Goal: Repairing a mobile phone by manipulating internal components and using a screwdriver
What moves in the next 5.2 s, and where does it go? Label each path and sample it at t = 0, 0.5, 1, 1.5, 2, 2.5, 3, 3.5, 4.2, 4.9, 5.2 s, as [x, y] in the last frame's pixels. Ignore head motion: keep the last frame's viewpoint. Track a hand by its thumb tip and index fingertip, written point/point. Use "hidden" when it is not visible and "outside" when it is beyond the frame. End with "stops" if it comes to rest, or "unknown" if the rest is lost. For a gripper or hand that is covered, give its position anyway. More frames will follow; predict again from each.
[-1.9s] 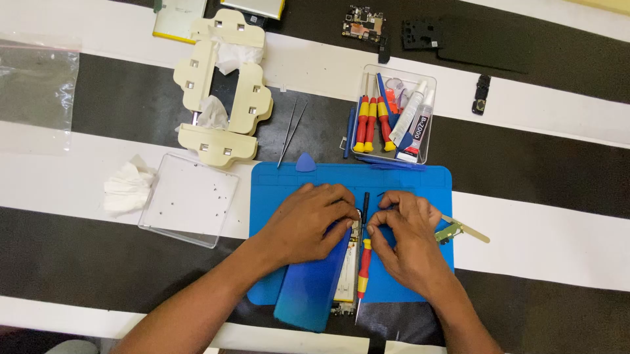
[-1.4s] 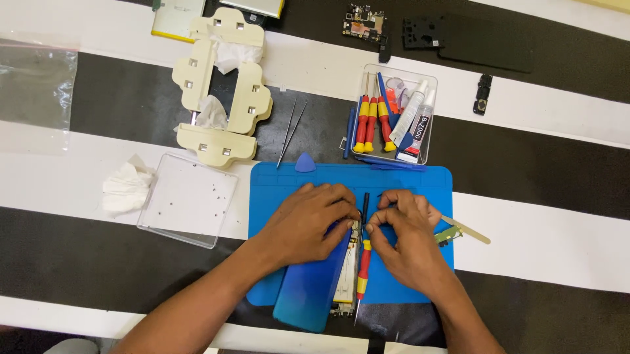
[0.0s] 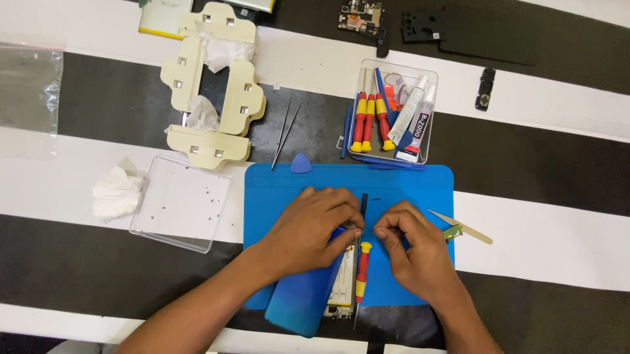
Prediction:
left hand: [358, 233]/[360, 229] [355, 231]/[355, 232] [355, 236]/[353, 238] [348, 226]/[352, 212] [344, 224]/[352, 211] [344, 230]/[358, 207] [350, 230]/[359, 205] [353, 234]/[357, 205] [349, 230]/[356, 205] stops
right hand: [377, 229]/[379, 234] [371, 236]/[370, 231] [362, 242]/[364, 234] [364, 239]/[361, 238] [367, 233]/[366, 234] [365, 235]/[364, 234] [363, 234]/[365, 229] [362, 238]/[363, 231] [363, 241]/[364, 231] [360, 242]/[359, 233] [358, 234]/[359, 236]

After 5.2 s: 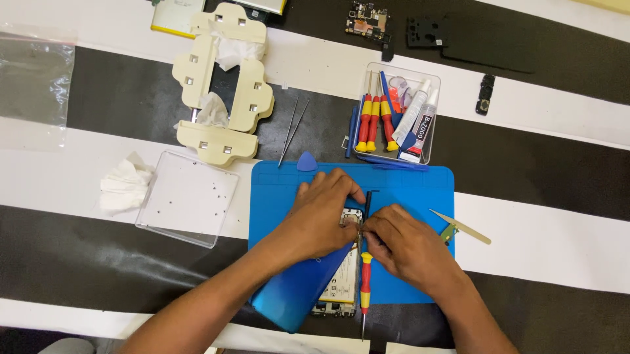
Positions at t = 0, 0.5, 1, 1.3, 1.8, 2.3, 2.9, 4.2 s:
thin black screwdriver: [367, 210] [367, 210] [367, 210] [367, 210] [374, 210] [412, 209] [393, 237] [394, 224]
thin black antenna cable: hidden hidden hidden [382, 237] [386, 242] [390, 247] stops
right hand: [362, 231]/[363, 232] [364, 230]/[366, 233] [367, 234]/[365, 235] [383, 224]/[382, 220] [375, 211]/[379, 214] [401, 205]/[407, 200] [394, 242]/[403, 241] [404, 220]/[416, 224]

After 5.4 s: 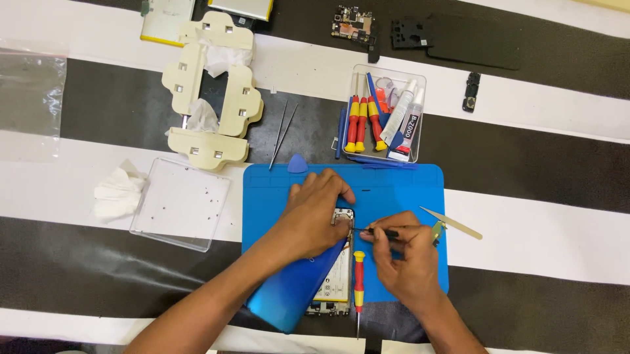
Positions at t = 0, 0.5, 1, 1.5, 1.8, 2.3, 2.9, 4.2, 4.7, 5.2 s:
thin black screwdriver: [378, 232] [381, 230] [386, 190] stops
small green circuit board: [436, 233] [436, 233] [436, 233] [436, 233] [436, 233] [437, 237] [424, 250] hidden hidden hidden
thin black antenna cable: [378, 244] [378, 244] [378, 244] [369, 250] [392, 250] [393, 239] [385, 234] [354, 228] stops
left hand: [346, 223]/[350, 203] [346, 222]/[350, 204] [342, 223]/[349, 208] [341, 222]/[349, 211] [342, 223]/[353, 216] [345, 227]/[357, 223] [335, 209]/[344, 205] [334, 216]/[347, 216] [326, 227]/[342, 229] [331, 230]/[345, 229]
right hand: [376, 233]/[396, 237] [375, 231]/[387, 220] [386, 214]/[408, 183] [368, 253]/[375, 247] [450, 254]/[428, 238] [453, 252]/[431, 243] [427, 252]/[435, 230] [357, 238]/[357, 226] stops

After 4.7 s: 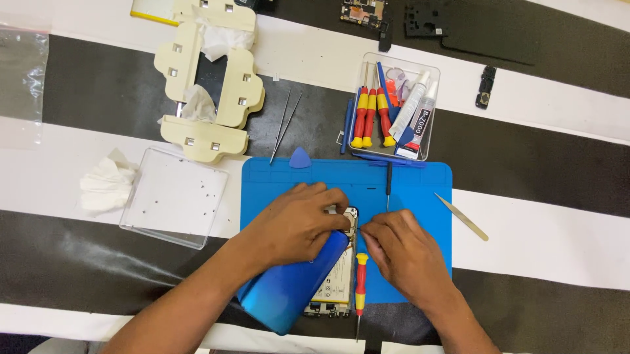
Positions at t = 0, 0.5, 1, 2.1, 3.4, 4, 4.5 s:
left hand: [329, 226]/[346, 228] [334, 228]/[348, 228] [330, 229]/[344, 233] [334, 233]/[345, 231] [332, 226]/[351, 230] [335, 231]/[351, 229] [340, 234]/[346, 233]

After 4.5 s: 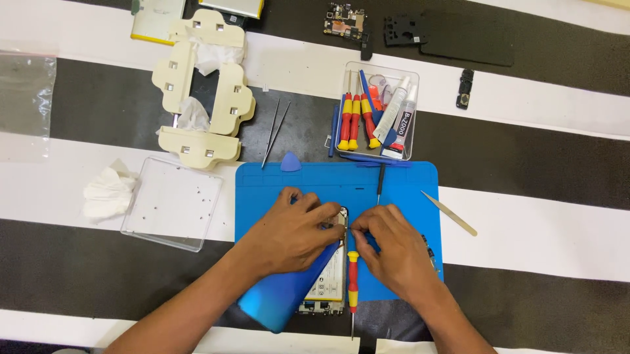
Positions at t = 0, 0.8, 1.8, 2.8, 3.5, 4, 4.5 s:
red and yellow screwdriver: [352, 285] [352, 285] [352, 285] [362, 284] [387, 226] stops
thin black antenna cable: [350, 229] [351, 228] [352, 228] [371, 241] stops
right hand: [353, 235]/[354, 231] [352, 233]/[355, 232] [351, 233]/[355, 231] [357, 274]/[365, 275] [394, 229]/[398, 217] [396, 226]/[400, 214] [400, 225]/[402, 214]

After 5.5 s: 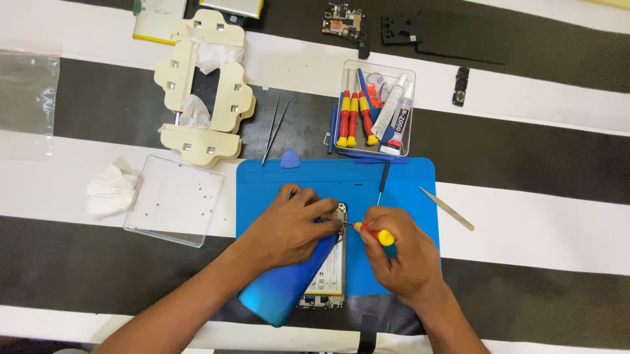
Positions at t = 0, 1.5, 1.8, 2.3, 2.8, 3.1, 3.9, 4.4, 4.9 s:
red and yellow screwdriver: [371, 231] [376, 212] [379, 211] [397, 190] [348, 168] stops
thin black antenna cable: [370, 233] [370, 233] [370, 233] [370, 233] [343, 223] [344, 222] [344, 222] [348, 222] hidden
right hand: [365, 232]/[369, 228] [376, 214]/[396, 199] [382, 216]/[405, 198] [390, 198]/[433, 153] [349, 232]/[346, 224] [350, 231]/[352, 222] [354, 226]/[347, 222] [356, 227]/[356, 215] [352, 225]/[352, 213]

